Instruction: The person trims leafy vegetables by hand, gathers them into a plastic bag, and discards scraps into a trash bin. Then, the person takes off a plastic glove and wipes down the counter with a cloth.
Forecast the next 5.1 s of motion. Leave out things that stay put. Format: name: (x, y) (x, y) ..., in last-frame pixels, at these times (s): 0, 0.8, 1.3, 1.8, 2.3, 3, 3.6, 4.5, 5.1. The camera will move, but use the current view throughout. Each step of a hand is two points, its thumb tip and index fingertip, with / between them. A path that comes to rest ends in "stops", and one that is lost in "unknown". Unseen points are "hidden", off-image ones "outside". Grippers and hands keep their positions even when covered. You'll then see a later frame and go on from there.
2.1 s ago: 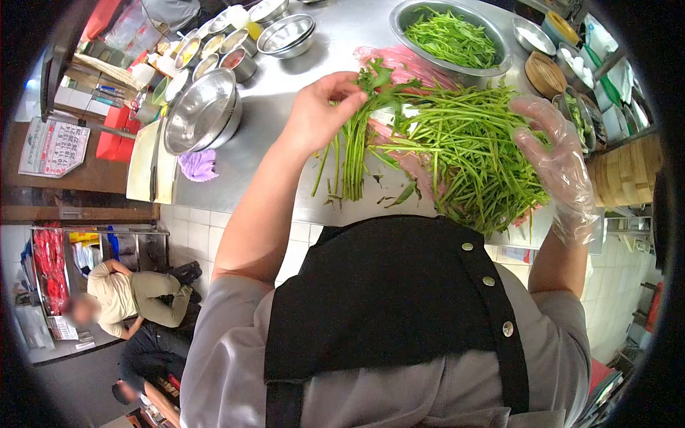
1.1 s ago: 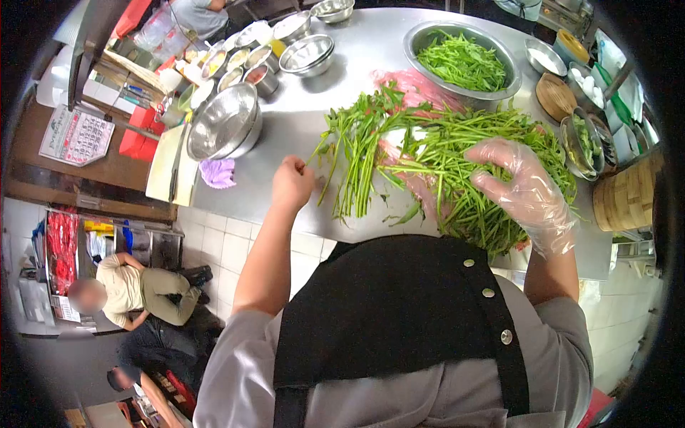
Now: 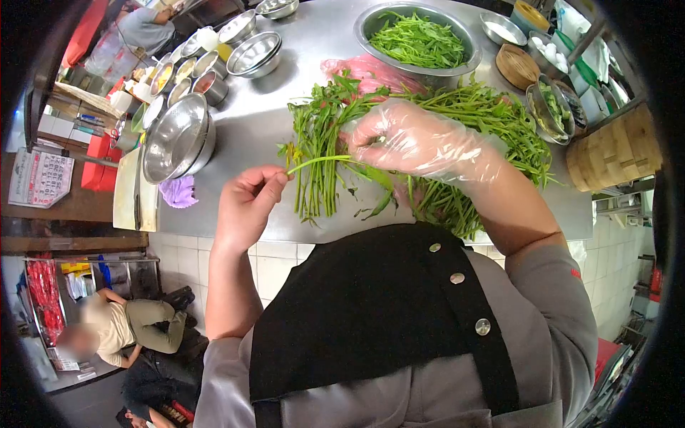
bunch of plucked green leaves: hidden hidden hidden hidden hidden (499, 106) (496, 167) (448, 171) (531, 154)
water spinach stalk: hidden (302, 145) (283, 94) (357, 126) (367, 145) (396, 112) hidden hidden hidden
water spinach stalk: hidden hidden hidden hidden hidden hidden (308, 158) (401, 152) hidden
left hand: (283, 176)/(288, 177) (296, 168)/(288, 167) (257, 147)/(261, 148) (300, 167)/(299, 163) (307, 173)/(308, 163) (346, 140)/(346, 116) (295, 176)/(293, 169) (382, 177)/(382, 168) (316, 165)/(305, 165)
right hand: (366, 157)/(369, 154) (509, 82)/(504, 90) (455, 85)/(453, 89) (445, 101)/(439, 91) (401, 144)/(401, 134) (501, 82)/(494, 91) (489, 109)/(483, 125) (430, 132)/(428, 136) (533, 107)/(527, 122)

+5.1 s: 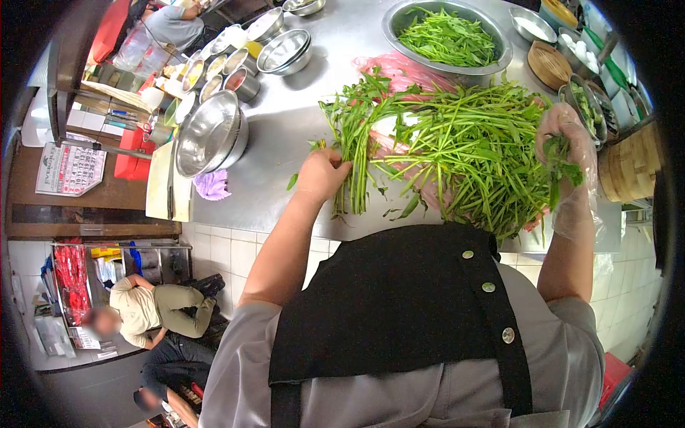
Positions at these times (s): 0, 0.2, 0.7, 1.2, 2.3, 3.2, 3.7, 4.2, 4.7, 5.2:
bunch of plucked green leaves: (560, 163) (548, 160) (521, 163) (419, 174) (460, 125) (540, 137) (589, 188) (545, 169) (498, 140) (488, 156)
water spinach stalk: (347, 139) (342, 141) (349, 128) (382, 148) (385, 154) (374, 161) hidden hidden hidden hidden
water spinach stalk: hidden hidden hidden hidden hidden hidden hidden (343, 142) (368, 141) (376, 185)
left hand: (346, 164)/(336, 163) (334, 164)/(327, 166) (321, 150)/(321, 155) (349, 164)/(344, 164) (347, 170)/(339, 169) (348, 163)/(343, 166) (332, 105)/(325, 107) (338, 161)/(332, 162) (341, 166)/(339, 161) (365, 194)/(365, 189)
right hand: (563, 112)/(557, 128) (549, 109)/(544, 126) (516, 109)/(508, 125) (403, 153)/(403, 140) (441, 103)/(441, 106) (544, 102)/(535, 102) (601, 141)/(592, 148) (543, 122)/(537, 128) (477, 137)/(480, 136) (400, 186)/(405, 181)

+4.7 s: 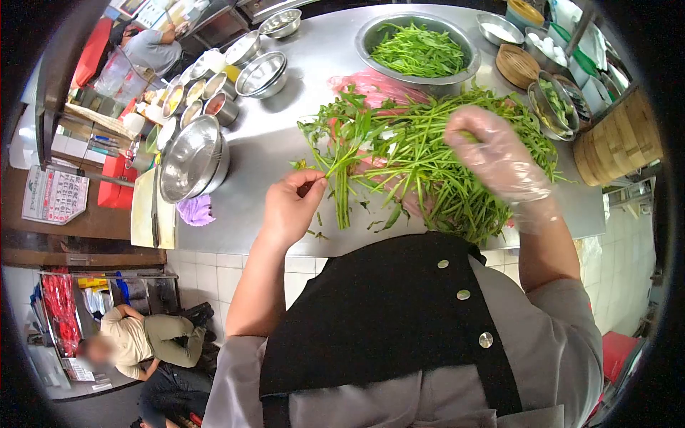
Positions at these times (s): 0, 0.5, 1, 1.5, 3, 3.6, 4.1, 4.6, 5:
bunch of plucked green leaves: (471, 141) (463, 157) (454, 173) (446, 195) (463, 212) (446, 208) (449, 210) (447, 212) (454, 204)
water spinach stalk: (348, 156) (359, 197) (390, 129) hidden hidden hidden hidden hidden hidden
water spinach stalk: hidden hidden hidden hidden (329, 183) (311, 145) (279, 102) (275, 117) (305, 121)
left hand: (324, 182)/(321, 178) (349, 207)/(348, 202) (361, 138)/(359, 127) (329, 166)/(315, 174) (312, 92)/(310, 109) (288, 169)/(292, 171) (250, 132)/(254, 129) (261, 155)/(260, 154) (260, 151)/(261, 153)
right hand: (451, 141)/(454, 139) (382, 196)/(386, 190) (441, 179)/(443, 176) (437, 200)/(442, 199) (453, 211)/(457, 210) (436, 206)/(438, 206) (440, 210)/(443, 211) (438, 211)/(439, 211) (442, 201)/(445, 201)

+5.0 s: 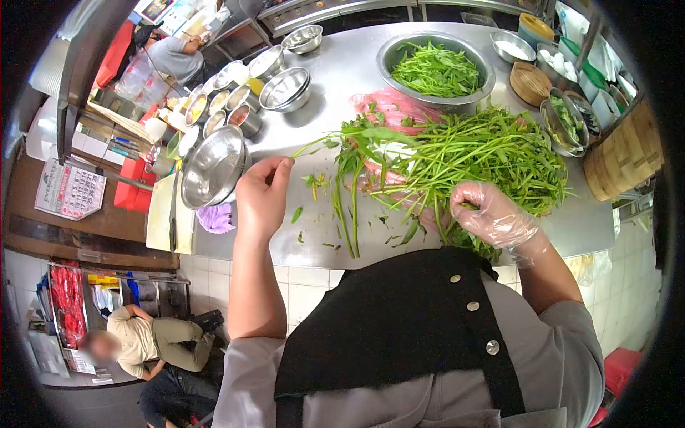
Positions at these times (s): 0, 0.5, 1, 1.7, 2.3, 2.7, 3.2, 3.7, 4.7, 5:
bunch of plucked green leaves: (469, 219) (440, 167) (413, 172) (583, 181) (549, 162) (524, 171) (465, 154) (420, 179) (417, 164) (410, 191)
water spinach stalk: (334, 137) (383, 165) (384, 178) hidden hidden hidden hidden hidden hidden hidden
water spinach stalk: (339, 203) (339, 203) (339, 203) (339, 203) (342, 182) (350, 166) (364, 176) (378, 183) (398, 192) (385, 195)
left hand: (287, 163)/(288, 165) (330, 178)/(329, 184) (350, 191)/(349, 195) (328, 143)/(324, 144) (341, 194)/(336, 194) (330, 178)/(332, 173) (347, 180)/(343, 173) (359, 182)/(357, 173) (371, 192)/(371, 184) (372, 196)/(370, 187)
right hand: (458, 216)/(461, 216) (430, 168)/(429, 158) (404, 178)/(411, 170) (605, 145)/(588, 129) (548, 122)/(541, 130) (515, 133)/(513, 139) (448, 159)/(448, 152) (415, 184)/(409, 175) (407, 171)/(406, 169) (399, 191)/(399, 191)

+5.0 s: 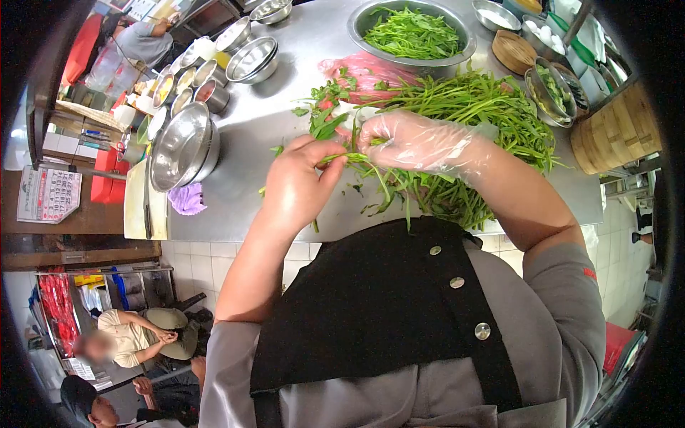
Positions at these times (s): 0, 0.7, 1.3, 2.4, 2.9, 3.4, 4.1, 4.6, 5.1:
bunch of plucked green leaves: (383, 155) (426, 203) (468, 194) (401, 150) (394, 145) (392, 141) (377, 159) (381, 175) (460, 181)
water spinach stalk: (349, 157) (419, 84) hidden hidden hidden hidden hidden hidden hidden
water spinach stalk: (315, 225) (315, 225) (315, 225) (344, 155) (342, 152) (343, 162) (340, 173) (350, 188) (366, 99)
left hand: (341, 162)/(339, 153) (400, 98)/(395, 77) (304, 160)/(292, 164) (329, 168)/(327, 167) (331, 162)/(330, 161) (325, 172)/(329, 158) (329, 171)/(329, 161) (342, 183)/(346, 171) (364, 117)/(355, 94)
right hand: (371, 155)/(371, 156) (405, 166)/(407, 172) (460, 148)/(457, 165) (386, 144)/(383, 137) (384, 145)/(382, 137) (382, 143)/(375, 134) (368, 178)/(362, 166) (382, 186)/(381, 179) (464, 143)/(463, 155)

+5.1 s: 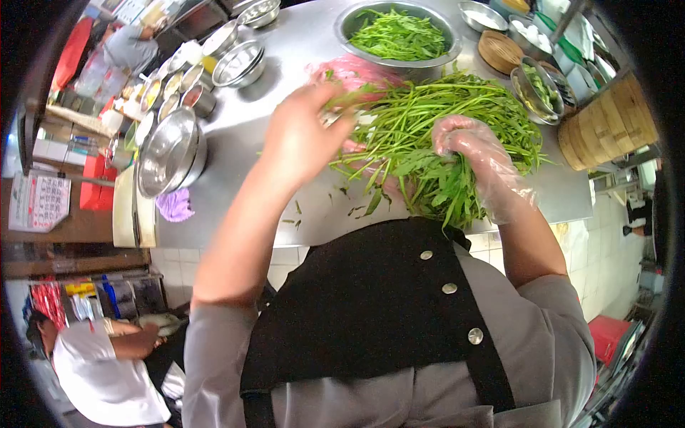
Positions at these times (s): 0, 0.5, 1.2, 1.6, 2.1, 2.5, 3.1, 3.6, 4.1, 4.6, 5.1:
steel basin of trimmed greens: (397, 34) (397, 34) (397, 34) (397, 34) (397, 34) (397, 34) (397, 34) (381, 34) (374, 33) stops
bunch of plucked green leaves: (446, 180) (511, 180) (404, 0) (390, 34) (398, 21) (394, 31) hidden hidden hidden hidden hidden
handful of leaf scraps: (315, 97) (315, 97) (315, 97) (315, 97) (315, 97) (315, 97) (315, 97) (315, 97) (306, 103) (297, 103) (275, 149)
left hand: (349, 119)/(340, 96) (245, 132)/(233, 124) (220, 194)/(209, 188) stops
right hand: (449, 142)/(449, 154) (515, 141)/(515, 149) outside (372, 52)/(386, 27) (398, 59)/(381, 26) (403, 16)/outside (398, 45)/(381, 28) (342, 4)/outside (318, 88)/(318, 86) (288, 83)/(286, 81) (272, 156)/(275, 140)

